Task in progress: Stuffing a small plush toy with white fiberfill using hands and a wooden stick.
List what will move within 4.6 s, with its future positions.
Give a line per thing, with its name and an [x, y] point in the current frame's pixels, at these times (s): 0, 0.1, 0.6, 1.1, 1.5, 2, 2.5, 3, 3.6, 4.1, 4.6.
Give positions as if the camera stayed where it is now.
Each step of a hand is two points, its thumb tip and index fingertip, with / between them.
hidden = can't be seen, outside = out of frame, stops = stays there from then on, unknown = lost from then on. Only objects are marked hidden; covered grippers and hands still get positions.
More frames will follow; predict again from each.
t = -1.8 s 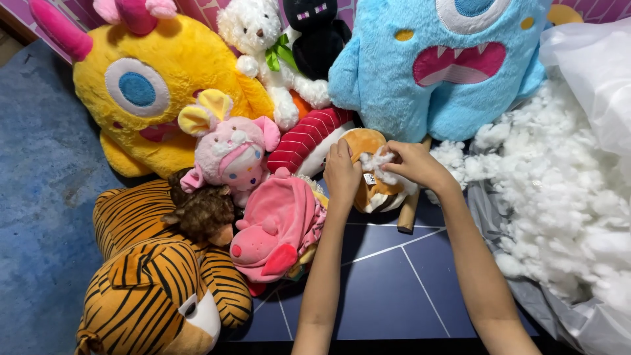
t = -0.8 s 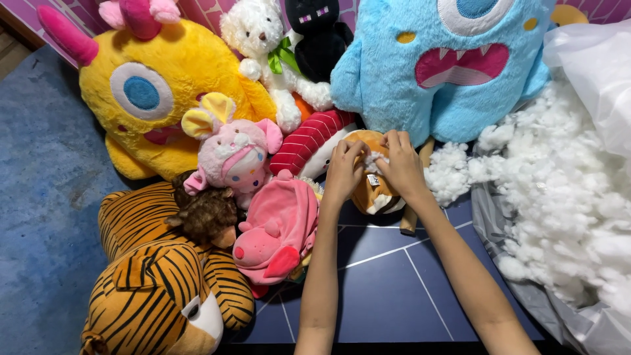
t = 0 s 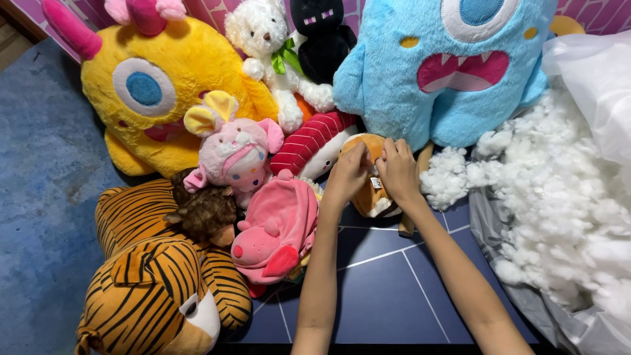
small tuft of white fiberfill: [380, 167] [381, 168] [385, 172] [379, 160] [367, 167] [377, 164] [385, 160] [369, 162] [368, 162] [368, 164] hidden
left hand: [366, 168]/[365, 160] [368, 173]/[367, 164] [368, 168]/[360, 161] [363, 171]/[357, 170] [360, 169]/[357, 166] [367, 182]/[366, 174] [363, 166]/[360, 164] [358, 164]/[355, 164] [358, 166]/[357, 157] [359, 171]/[356, 162] [368, 180]/[364, 169]
right hand: [381, 159]/[387, 157] [385, 161]/[388, 161] [391, 174]/[399, 161] [390, 163]/[391, 152] [371, 165]/[368, 161] [373, 163]/[375, 141] [392, 171]/[400, 161] [375, 170]/[375, 163] [368, 165]/[357, 142] [370, 163]/[363, 148] [380, 165]/[377, 154]

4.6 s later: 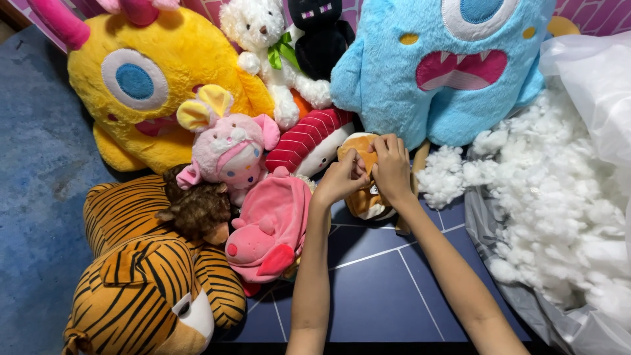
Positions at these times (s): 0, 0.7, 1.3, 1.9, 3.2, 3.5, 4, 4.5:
clump of white fiberfill: [441, 177] [441, 177] [441, 177] [437, 178] [365, 158] [366, 158] [370, 167] [380, 163]
left hand: [365, 181]/[361, 170] [373, 191]/[366, 181] [354, 170]/[351, 164] [359, 166]/[360, 161] [351, 162]/[348, 154] [352, 161]/[356, 154] [356, 164]/[356, 155] [366, 171]/[368, 170]
right hand: [377, 166]/[374, 154] [382, 155]/[378, 156] [391, 171]/[385, 151] [430, 180]/[432, 173] [367, 163]/[371, 157] [375, 165]/[370, 156] [377, 170]/[374, 167] [377, 155]/[378, 151]

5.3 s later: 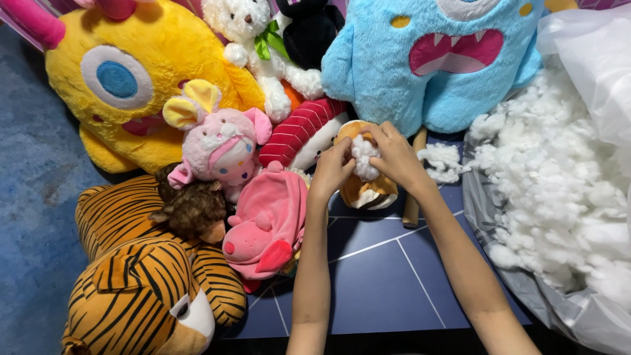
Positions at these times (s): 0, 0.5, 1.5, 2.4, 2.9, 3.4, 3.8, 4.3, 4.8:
left hand: [352, 162]/[351, 155] [361, 167]/[359, 158] [360, 165]/[356, 158] [373, 172]/[369, 163] [361, 166]/[356, 160] [360, 165]/[354, 160] [358, 161]/[360, 154] [355, 161]/[355, 157] [355, 160]/[350, 148]
right hand: [375, 160]/[362, 134] [376, 142]/[375, 139] [376, 161]/[362, 156] [378, 151]/[371, 139] [369, 160]/[364, 143] [365, 153]/[368, 140] [369, 156]/[365, 152] [372, 154]/[361, 145] [365, 152]/[363, 150]

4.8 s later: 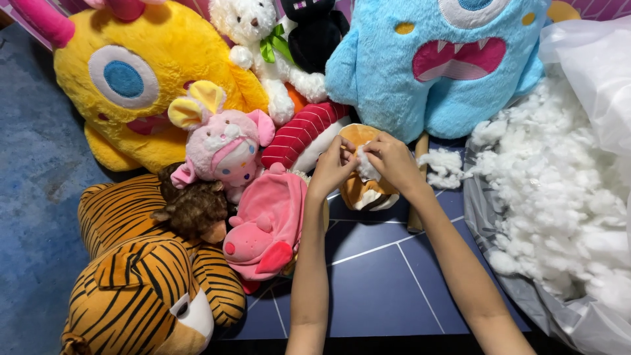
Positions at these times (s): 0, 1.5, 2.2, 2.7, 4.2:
brown tube-shaped stick: [419, 179] [486, 182] [398, 182] [378, 183] [374, 190]
clump of white fiberfill: [367, 163] [371, 160] [359, 149] hidden hidden
left hand: [357, 163]/[351, 151] [355, 159]/[350, 156] [352, 163]/[351, 159] [346, 167]/[345, 164] [345, 161]/[341, 163]
right hand: [367, 155]/[364, 153] [534, 176]/[523, 195] [410, 182]/[406, 198] [377, 182]/[372, 198] [367, 197]/[367, 193]

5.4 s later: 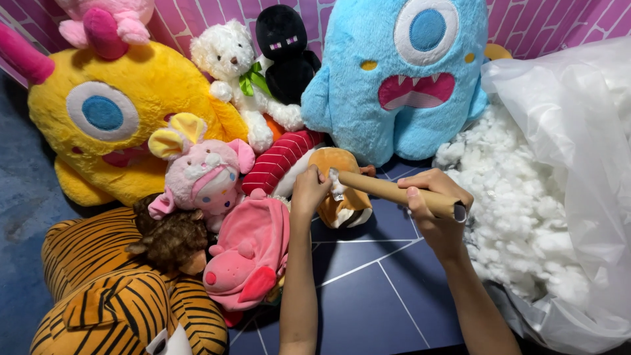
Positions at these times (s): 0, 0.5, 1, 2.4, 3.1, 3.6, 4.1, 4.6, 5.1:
brown tube-shaped stick: [398, 193] [372, 197] [349, 171] [358, 170] [352, 168] [352, 168] [368, 165] [360, 164] [391, 161]
right hand: [411, 184]/[400, 192] [375, 195]/[371, 195] [338, 156]/[344, 165] [352, 155]/[354, 164] [349, 154]/[349, 164] [348, 155]/[348, 165] [370, 149]/[366, 155] [357, 149]/[356, 154] [397, 144]/[392, 151]

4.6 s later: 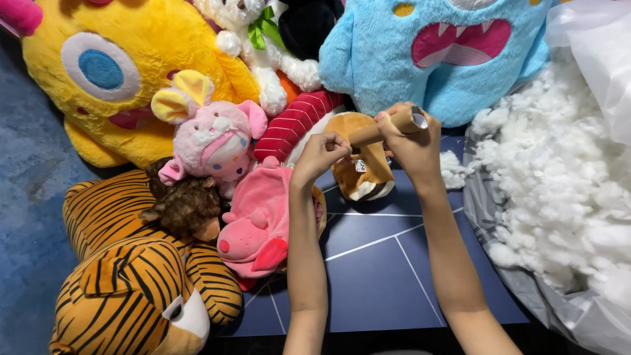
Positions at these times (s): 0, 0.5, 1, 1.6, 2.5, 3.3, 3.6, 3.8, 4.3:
brown tube-shaped stick: [385, 129] [421, 128] [390, 140] [373, 136] [432, 163] [412, 168] stops
left hand: [349, 153]/[351, 151] [343, 145]/[341, 146] [343, 142]/[342, 142] [345, 147]/[345, 147] [351, 137]/[347, 137] [361, 145]/[339, 121] [355, 147]/[338, 131] [353, 152]/[336, 130] [353, 148]/[328, 130]
right hand: [382, 112]/[380, 118] [431, 108]/[424, 116] [384, 128]/[382, 135] [359, 123]/[362, 131] [422, 173]/[423, 157] [364, 147]/[371, 120] [357, 143]/[357, 128] [361, 143]/[359, 126] [363, 138]/[370, 124]

